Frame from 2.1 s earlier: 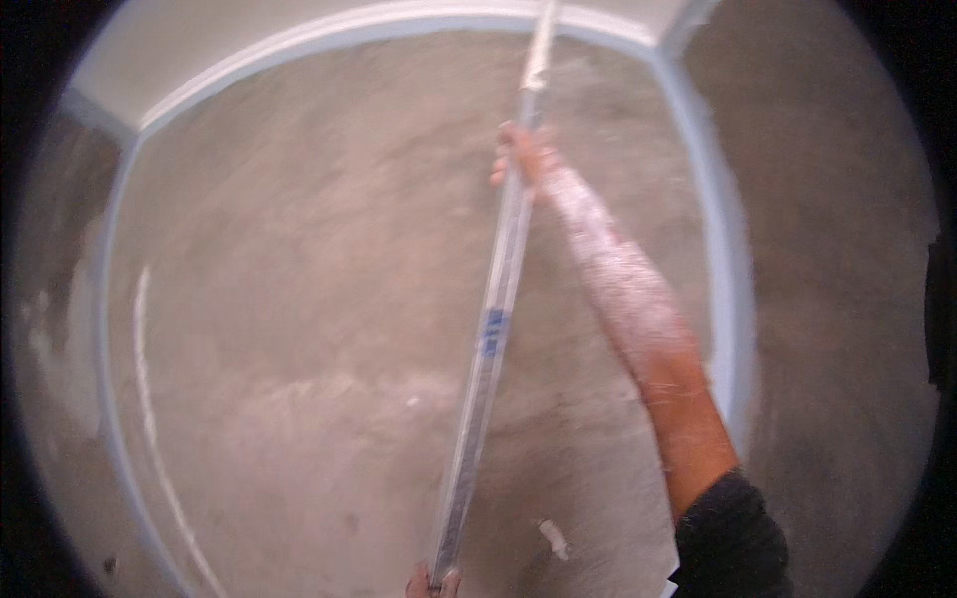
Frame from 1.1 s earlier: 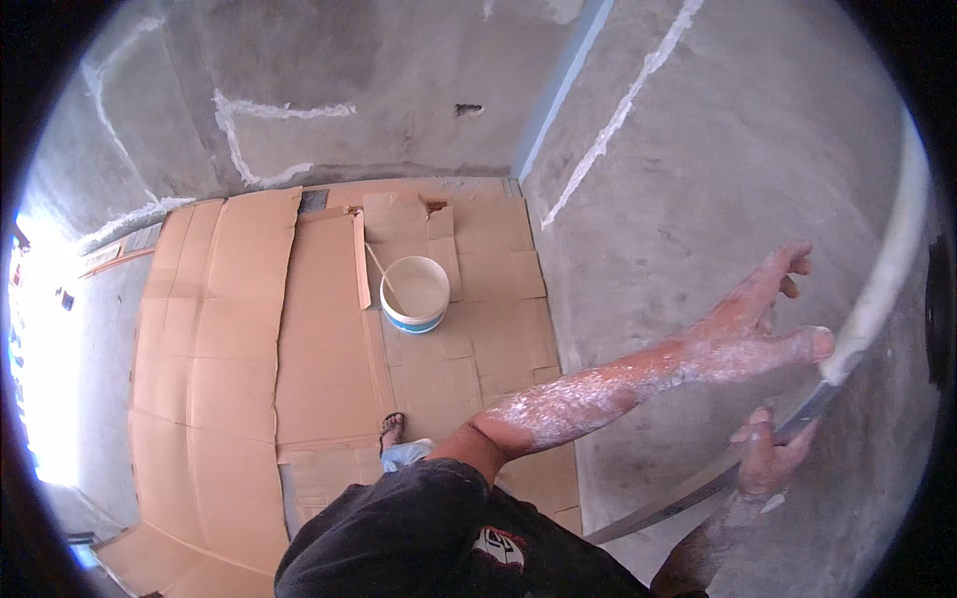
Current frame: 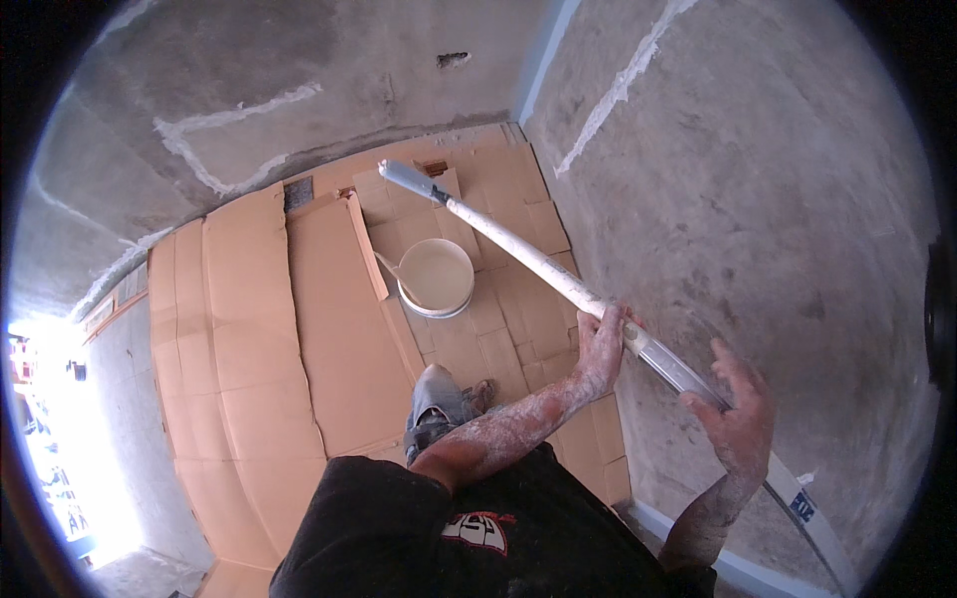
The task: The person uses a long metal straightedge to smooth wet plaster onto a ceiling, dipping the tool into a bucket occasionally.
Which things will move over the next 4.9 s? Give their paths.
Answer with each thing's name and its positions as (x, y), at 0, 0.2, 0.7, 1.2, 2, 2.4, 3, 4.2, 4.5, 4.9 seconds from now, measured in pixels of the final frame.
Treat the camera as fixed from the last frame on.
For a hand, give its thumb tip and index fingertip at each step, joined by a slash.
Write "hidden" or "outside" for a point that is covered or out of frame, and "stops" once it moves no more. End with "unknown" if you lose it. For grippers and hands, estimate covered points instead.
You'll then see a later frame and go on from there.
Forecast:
paint roller on long metal pole: (665, 363) (669, 367) (655, 329) (571, 271) (503, 228) (532, 207) (507, 223) (530, 163) (533, 185) (528, 181)
left hand: (619, 307)/(622, 311) (612, 307)/(620, 314) (598, 290)/(605, 308) (529, 277)/(535, 284) (477, 257)/(480, 263) (499, 244)/(506, 253) (482, 250)/(488, 258) (524, 246)/(512, 215) (514, 246)/(506, 223) (514, 244)/(503, 222)
right hand: (697, 396)/(724, 351) (825, 458)/(854, 448) unknown

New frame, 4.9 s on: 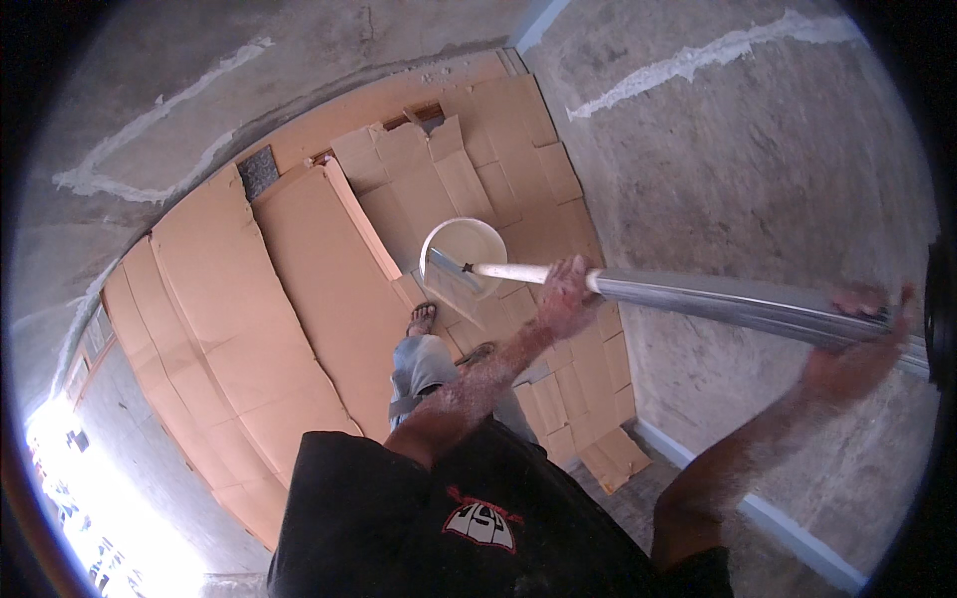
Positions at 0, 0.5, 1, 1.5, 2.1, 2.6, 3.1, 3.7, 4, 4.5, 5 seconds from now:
paint roller on long metal pole: (668, 293) (696, 304) (615, 314) (657, 368) (673, 393) (672, 375) (667, 353) (666, 344) (654, 331) (664, 339) (692, 356)
left hand: (602, 296)/(592, 271) (627, 304)/(621, 275) (562, 302)/(551, 277) (586, 347)/(585, 319) (599, 363)/(598, 335) (599, 348)/(597, 325) (600, 330)/(597, 306) (593, 322)/(588, 296) (589, 316)/(582, 293) (597, 322)/(590, 297) (618, 336)/(615, 310)
right hand: (886, 294)/(890, 277) (930, 341)/(925, 305) (790, 366)/(810, 322) (888, 478)/(898, 426) unknown

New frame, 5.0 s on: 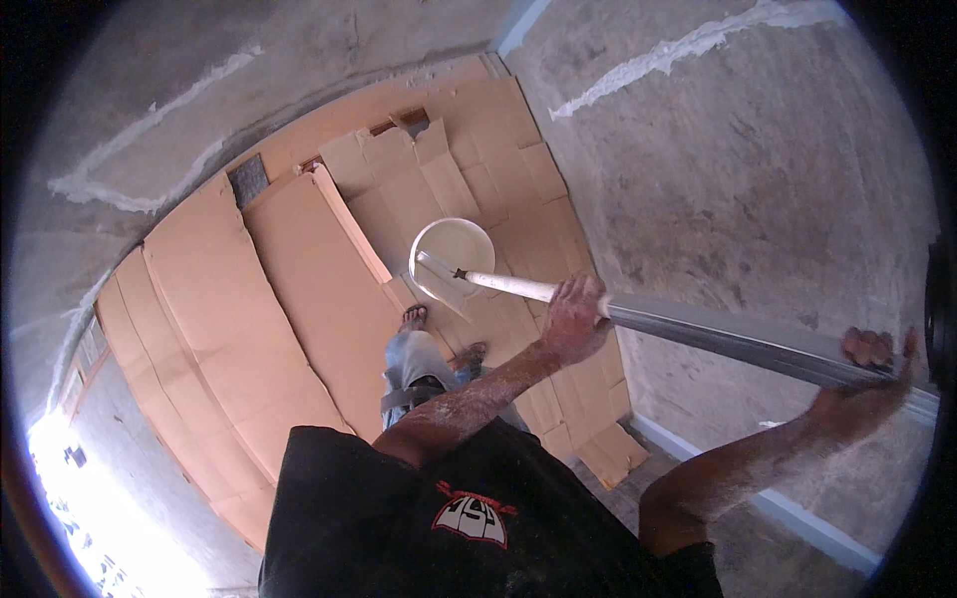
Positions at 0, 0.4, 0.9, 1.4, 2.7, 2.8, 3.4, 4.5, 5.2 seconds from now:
paint roller on long metal pole: (676, 324) (690, 342) (682, 345) (681, 369) (692, 306) (685, 296) (612, 240) (673, 282) (647, 316)
left hand: (603, 316)/(598, 289) (611, 330)/(610, 304) (603, 331)/(601, 305) (607, 346)/(606, 318) (604, 309)/(606, 282) (601, 305)/(602, 277) (546, 264)/(543, 238) (590, 301)/(588, 270) (568, 313)/(568, 286)
right hand: (898, 351)/(902, 328) (917, 400)/(920, 365) (907, 412)/(912, 375) (881, 459)/(892, 422) (929, 338)/(926, 316) (924, 313)/(924, 297) (796, 198)/(800, 183) unknown

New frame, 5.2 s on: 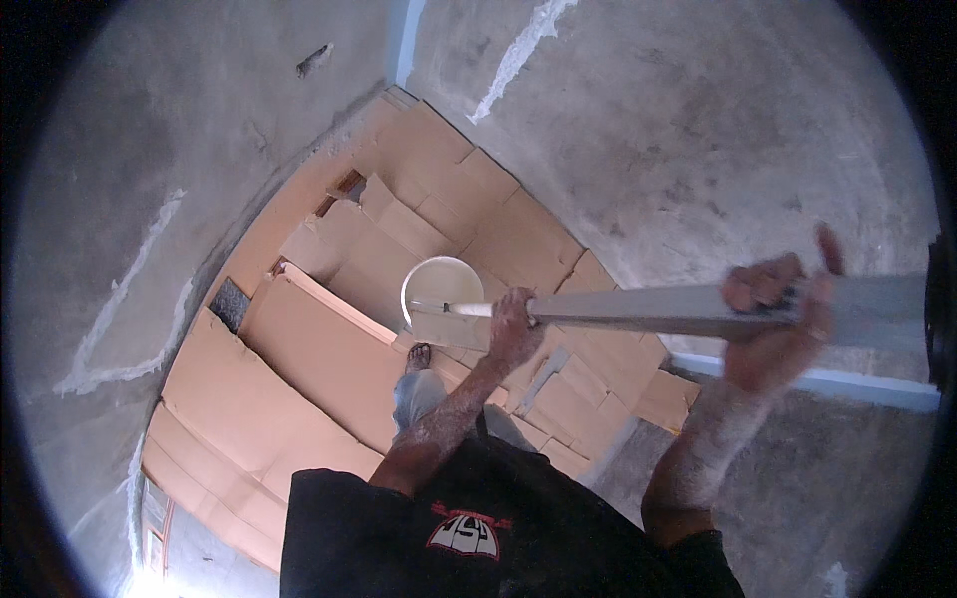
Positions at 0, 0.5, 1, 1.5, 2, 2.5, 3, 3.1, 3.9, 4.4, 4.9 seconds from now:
paint roller on long metal pole: (613, 309) (695, 380) (691, 438) (675, 500) (635, 493) (638, 446) (716, 413) (750, 382) hidden hidden hidden
left hand: (550, 319)/(539, 296) (636, 373)/(629, 344) (593, 369)/(601, 373) (609, 418)/(609, 418) (627, 441)/(622, 432) (747, 405)/(742, 387) unknown

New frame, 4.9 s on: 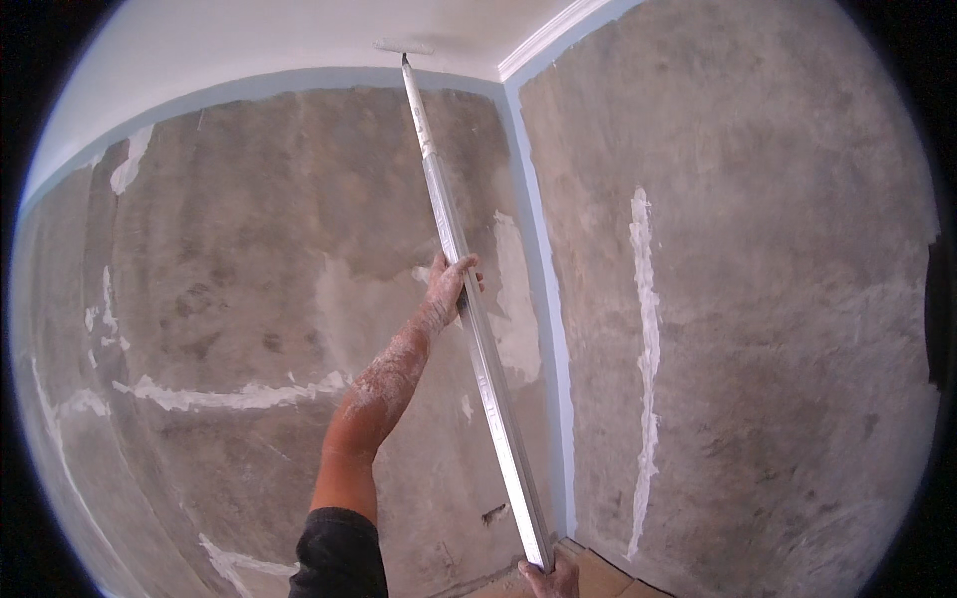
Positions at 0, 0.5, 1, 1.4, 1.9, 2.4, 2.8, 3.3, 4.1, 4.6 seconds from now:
paint roller on long metal pole: (446, 214) (443, 202) (457, 191) (506, 160) (620, 99) (718, 60) (805, 29) hidden hidden hidden
left hand: (475, 258)/(464, 255) (469, 236)/(456, 231) (482, 230)/(470, 221) (531, 217)/(514, 208) (651, 183)/(623, 173) (780, 168)/(741, 150) (882, 161)/(841, 133) unknown
right hand: (522, 560)/(537, 554) (520, 529)/(537, 530) (542, 537)/(557, 536) (593, 560)/(606, 553) (691, 597)/(695, 581) outside outside unknown

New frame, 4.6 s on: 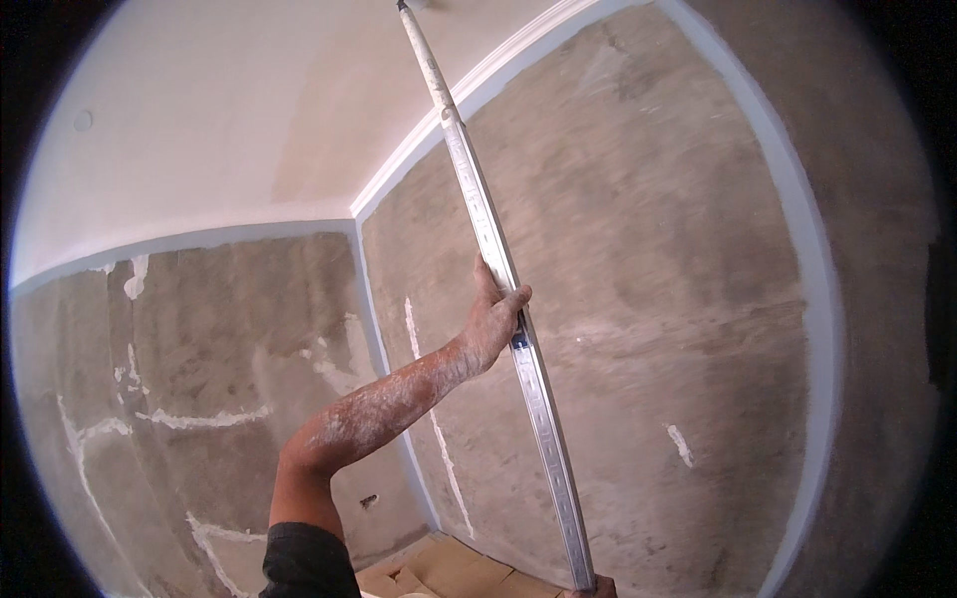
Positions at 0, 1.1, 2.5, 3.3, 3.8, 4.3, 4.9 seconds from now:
paint roller on long metal pole: (481, 209) (602, 138) (565, 113) (540, 153) (565, 153) stops
left hand: (528, 289)/(484, 253) (648, 234)/(592, 172) (591, 317)/(554, 273) (554, 515)/(539, 512) (576, 507)/(563, 506) (577, 504)/(562, 505) (591, 494)/(576, 493)
right hand: (574, 582)/(575, 589) (598, 585)/(596, 574) (547, 136)/(579, 100) (539, 116)/(567, 75) (548, 124)/(584, 81) (550, 127)/(584, 86) (561, 121)/(579, 84)

